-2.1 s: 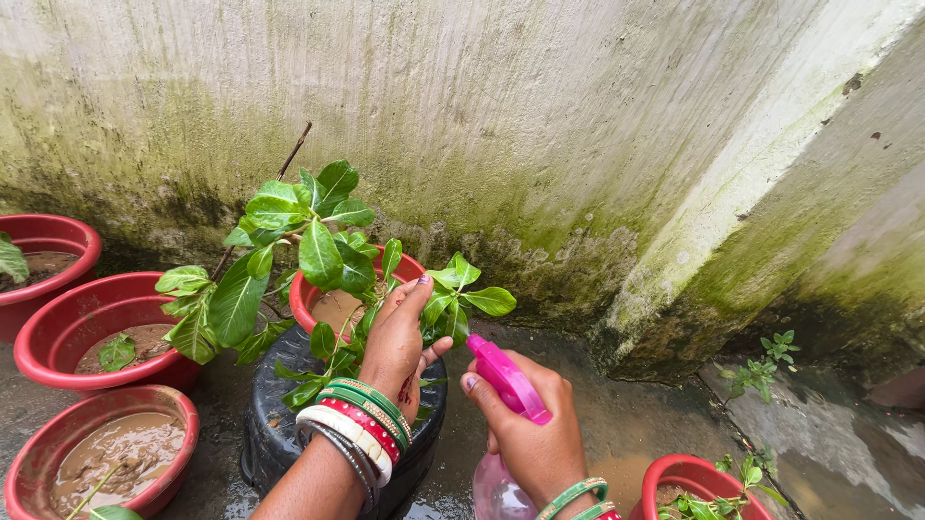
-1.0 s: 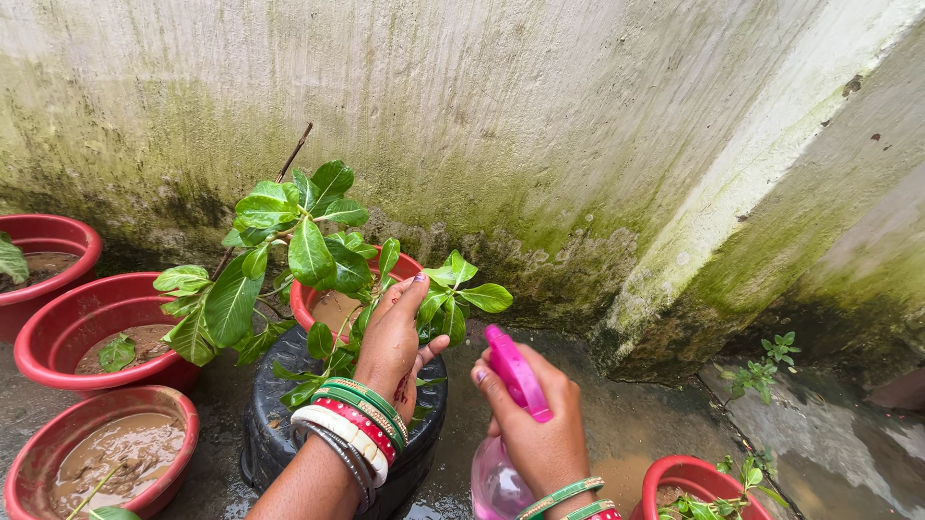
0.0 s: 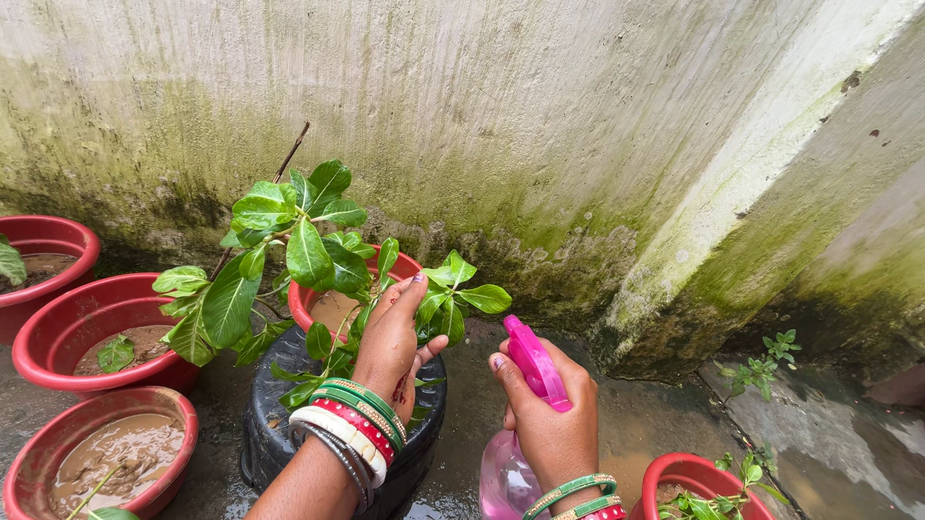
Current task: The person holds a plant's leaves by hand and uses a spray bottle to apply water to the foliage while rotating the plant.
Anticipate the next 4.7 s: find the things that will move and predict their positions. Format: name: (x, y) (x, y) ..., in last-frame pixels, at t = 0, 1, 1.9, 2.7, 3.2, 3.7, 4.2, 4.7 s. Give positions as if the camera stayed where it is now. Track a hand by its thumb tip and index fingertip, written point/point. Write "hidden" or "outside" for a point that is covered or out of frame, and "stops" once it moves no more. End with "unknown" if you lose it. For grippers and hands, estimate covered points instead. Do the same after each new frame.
pink spray bottle: (523, 426) (514, 433) (506, 436) stops
right hand: (494, 357)/(500, 351) (479, 365)/(485, 352) (466, 373)/(473, 362) (467, 375)/(472, 366) (463, 382)/(470, 363) (469, 379)/(475, 360) stops

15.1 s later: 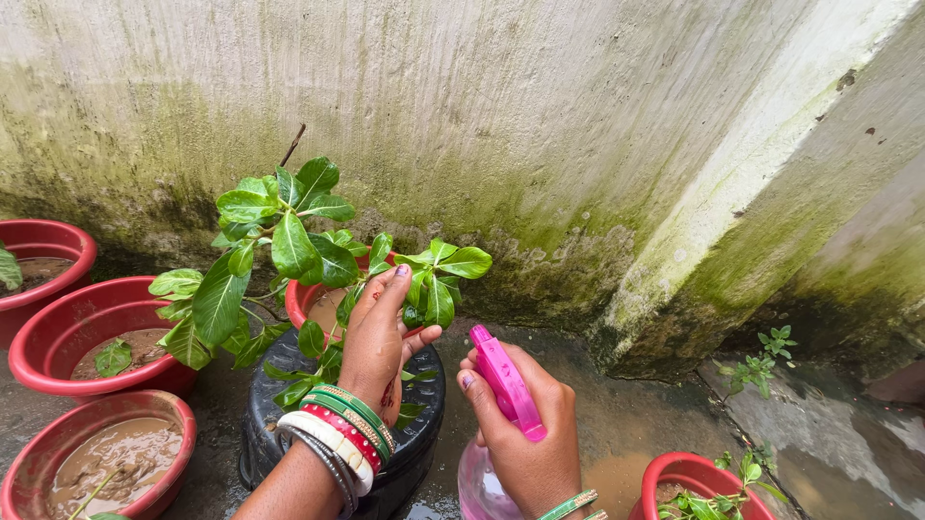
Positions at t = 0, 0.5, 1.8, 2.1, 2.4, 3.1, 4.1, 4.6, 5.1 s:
pink spray bottle: (499, 435) (499, 434) (486, 435) (474, 438) (457, 432) (461, 419) (503, 427) (508, 446) (503, 448)
leafy green plant in red pot: (335, 274) (337, 275) (344, 278) (348, 278) (352, 273) (348, 276) (378, 281) (381, 268) (382, 268)
left hand: (398, 272)/(416, 271) (398, 274)/(414, 275) (403, 272)/(421, 275) (410, 270)/(426, 272) (406, 269)/(424, 271) (387, 306)/(368, 285) (403, 307)/(426, 308) (373, 271)/(413, 274) (375, 266)/(419, 267)
right hand: (462, 375)/(467, 350) (463, 374)/(470, 348) (451, 374)/(456, 349) (445, 370)/(451, 358) (425, 365)/(430, 346) (436, 349)/(438, 338) (474, 361)/(477, 346) (470, 382)/(472, 364) (459, 385)/(462, 371)

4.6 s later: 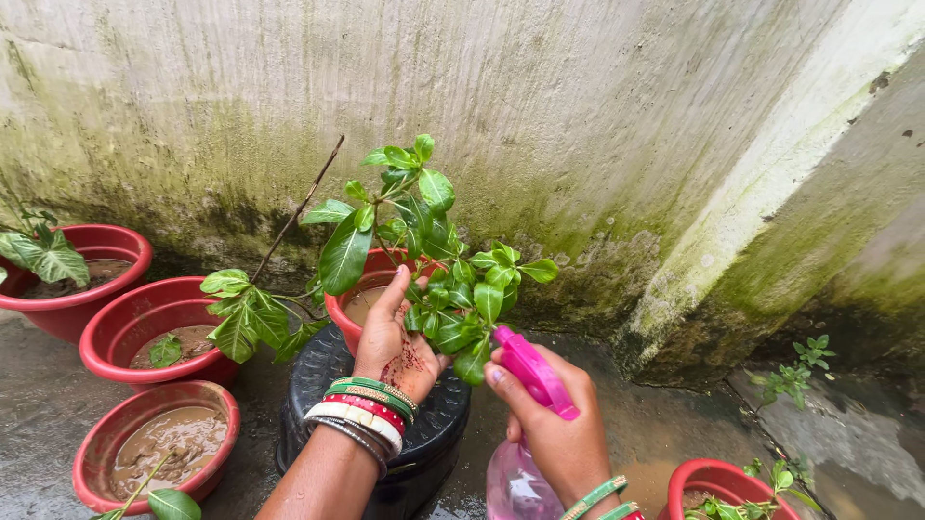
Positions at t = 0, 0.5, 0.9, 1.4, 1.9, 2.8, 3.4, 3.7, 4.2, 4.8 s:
pink spray bottle: (526, 433) (521, 436) (524, 429) (519, 424) (518, 424) (503, 431) (507, 425) stops
left hand: (400, 269)/(437, 273) (403, 265)/(443, 267) (370, 251)/(429, 245) (419, 271)/(439, 270) (426, 278)/(433, 276) (448, 306)/(447, 297) (406, 279)/(425, 277) (412, 283)/(430, 283) (409, 279)/(426, 279) (407, 276)/(425, 276)
right hand: (491, 373)/(492, 357) (481, 375)/(483, 364) (487, 363)/(489, 352) (484, 363)/(487, 351) (482, 363)/(486, 356) (464, 372)/(466, 360) (470, 365)/(473, 356) stops

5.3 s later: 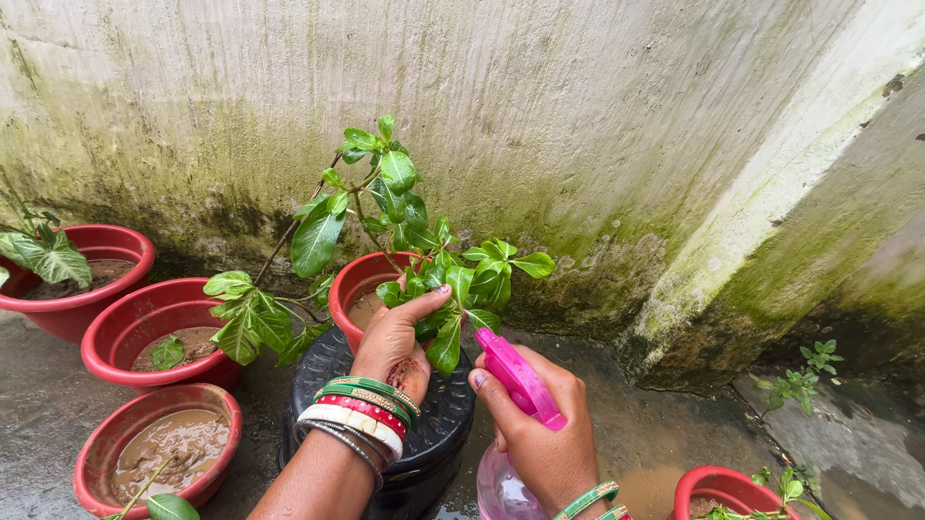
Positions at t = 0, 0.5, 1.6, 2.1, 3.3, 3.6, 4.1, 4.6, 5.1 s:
pink spray bottle: (515, 435) (513, 436) (515, 436) (519, 432) (518, 431) (512, 436) (527, 430) (533, 418) (523, 416)
leafy green plant in red pot: (400, 260) (401, 259) (402, 260) (401, 261) (404, 263) (409, 266) (403, 268) (400, 268) (401, 280)
left hand: (445, 291)/(443, 282) (441, 288)/(435, 273) (419, 277)/(431, 271) (419, 282)/(425, 281) (412, 277)/(425, 274) (382, 271)/(431, 274) (434, 291)/(425, 284) (439, 323)/(403, 270) (447, 299)/(396, 263)
right hand: (472, 376)/(476, 365) (469, 375)/(476, 352) (471, 377)/(476, 367) (479, 367)/(483, 358) (479, 370)/(484, 345) (462, 375)/(470, 370) (489, 365)/(495, 347) (499, 346)/(504, 339) (485, 347)/(489, 341)

